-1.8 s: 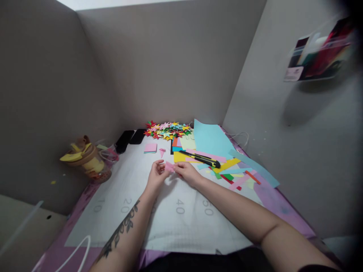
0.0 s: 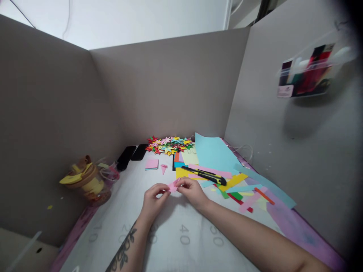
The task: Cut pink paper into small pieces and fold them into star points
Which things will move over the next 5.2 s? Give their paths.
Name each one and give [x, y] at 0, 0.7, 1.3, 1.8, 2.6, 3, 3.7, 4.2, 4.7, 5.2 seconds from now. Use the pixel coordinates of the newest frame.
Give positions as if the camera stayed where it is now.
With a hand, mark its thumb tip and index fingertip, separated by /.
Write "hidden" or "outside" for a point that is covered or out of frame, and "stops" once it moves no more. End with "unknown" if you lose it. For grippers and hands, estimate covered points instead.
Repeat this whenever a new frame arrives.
small pink folded paper: [174, 187] [172, 183] [171, 190] [174, 193] [161, 185] [168, 190] [170, 199] [170, 194] [174, 185] [173, 191]
left hand: [168, 192]/[170, 191] [169, 188]/[166, 191] [173, 189]/[170, 189] [175, 190]/[172, 189] [159, 182]/[156, 182] [164, 188]/[160, 184] [168, 203]/[167, 198] [169, 200]/[168, 191] [169, 187]/[172, 185] [170, 192]/[173, 188]
right hand: [177, 188]/[176, 187] [175, 185]/[177, 184] [174, 190]/[177, 186] [175, 189]/[178, 186] [172, 194]/[175, 190] [173, 197]/[168, 188] [174, 200]/[169, 197] [173, 193]/[170, 188] [178, 180]/[176, 183] [176, 191]/[177, 189]

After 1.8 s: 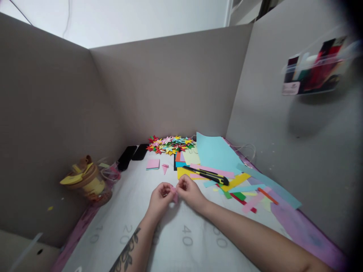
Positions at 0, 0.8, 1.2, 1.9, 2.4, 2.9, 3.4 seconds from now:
small pink folded paper: [175, 193] [163, 185] [170, 190] [171, 200] [171, 195] [175, 185] [174, 192]
left hand: [177, 190]/[174, 189] [161, 182]/[157, 182] [165, 188]/[162, 185] [170, 204]/[169, 198] [170, 201]/[169, 192] [171, 188]/[174, 185] [172, 193]/[174, 189]
right hand: [176, 189]/[180, 186] [174, 194]/[176, 190] [175, 198]/[169, 188] [176, 200]/[170, 198] [175, 193]/[172, 189] [179, 180]/[178, 183] [178, 191]/[179, 189]

